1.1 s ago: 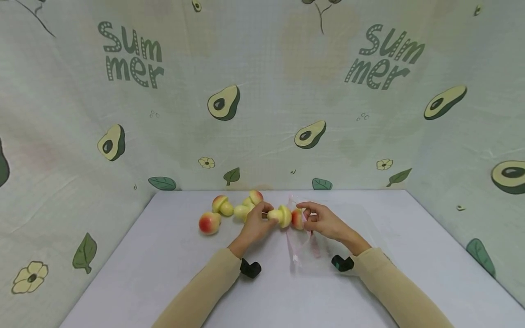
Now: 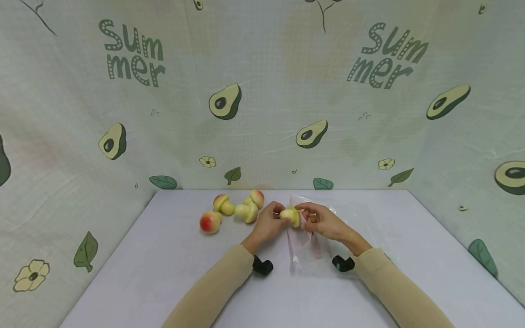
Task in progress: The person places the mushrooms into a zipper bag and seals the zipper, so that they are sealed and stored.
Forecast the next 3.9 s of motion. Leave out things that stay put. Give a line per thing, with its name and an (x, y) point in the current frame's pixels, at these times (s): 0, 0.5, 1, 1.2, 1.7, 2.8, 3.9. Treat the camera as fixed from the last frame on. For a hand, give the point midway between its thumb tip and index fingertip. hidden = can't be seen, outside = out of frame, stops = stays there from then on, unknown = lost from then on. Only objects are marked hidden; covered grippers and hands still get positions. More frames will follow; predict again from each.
left hand: (289, 217) (292, 220) (290, 220) (292, 220) (291, 220) (292, 223) (263, 226)

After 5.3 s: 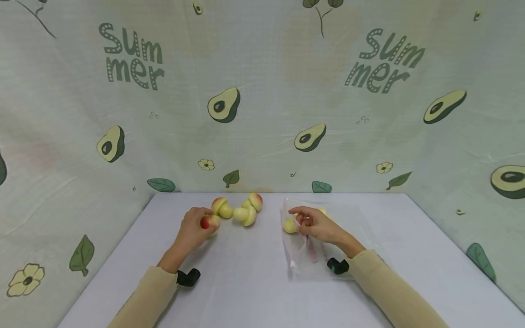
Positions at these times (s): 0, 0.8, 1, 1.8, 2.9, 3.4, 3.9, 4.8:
yellow toy mushroom with red cap: (210, 223) (209, 223) (209, 223) (211, 222) (226, 225) (233, 227) (237, 229) (258, 230)
left hand: (213, 223) (210, 224) (210, 225) (211, 224) (229, 226) (235, 229) (239, 231) (260, 233)

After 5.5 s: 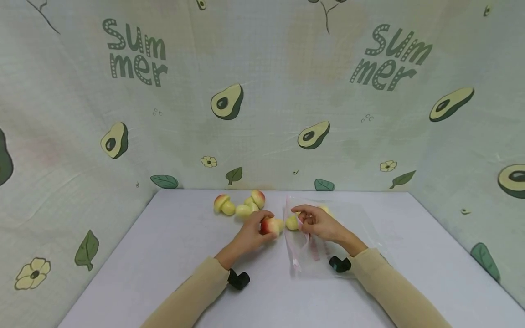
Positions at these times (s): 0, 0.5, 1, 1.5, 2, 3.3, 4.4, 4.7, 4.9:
yellow toy mushroom with red cap: (272, 227) (276, 226) (280, 224) (283, 222) (285, 222) (292, 220) (296, 218) stops
yellow toy mushroom with red cap: (323, 210) (323, 210) (326, 211) (330, 212) (331, 212) (332, 213) stops
left hand: (275, 229) (279, 228) (282, 225) (284, 223) (286, 224) (287, 222) stops

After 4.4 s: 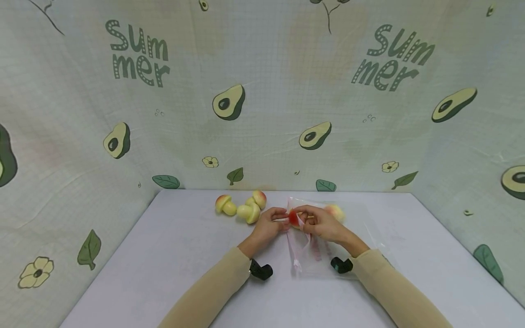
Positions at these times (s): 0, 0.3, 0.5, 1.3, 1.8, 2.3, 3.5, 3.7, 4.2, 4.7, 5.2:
left hand: (288, 220) (288, 220) (289, 219) (281, 221) (274, 216) (262, 209) (242, 208) (242, 210) (243, 213) stops

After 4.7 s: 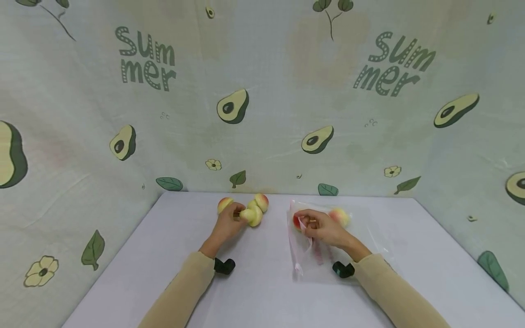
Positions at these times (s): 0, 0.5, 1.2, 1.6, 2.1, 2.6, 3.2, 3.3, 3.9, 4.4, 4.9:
yellow toy mushroom with red cap: (251, 216) (251, 217) (267, 223) (280, 231) (287, 234) (290, 237) (293, 238) (294, 238) (299, 238) stops
left hand: (245, 216) (247, 218) (263, 224) (276, 232) (283, 236) (287, 239) (289, 241) (291, 242) (296, 240) stops

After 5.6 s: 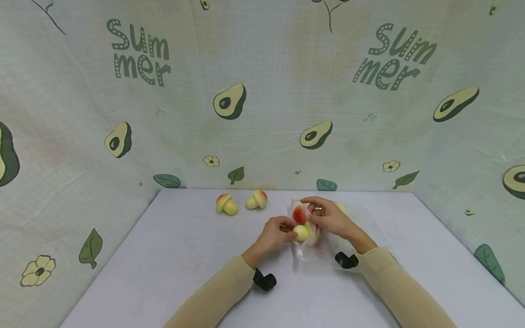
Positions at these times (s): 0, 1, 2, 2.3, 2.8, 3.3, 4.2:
left hand: (299, 234) (303, 235) (262, 213) (247, 204) (232, 198) (230, 200) (231, 208)

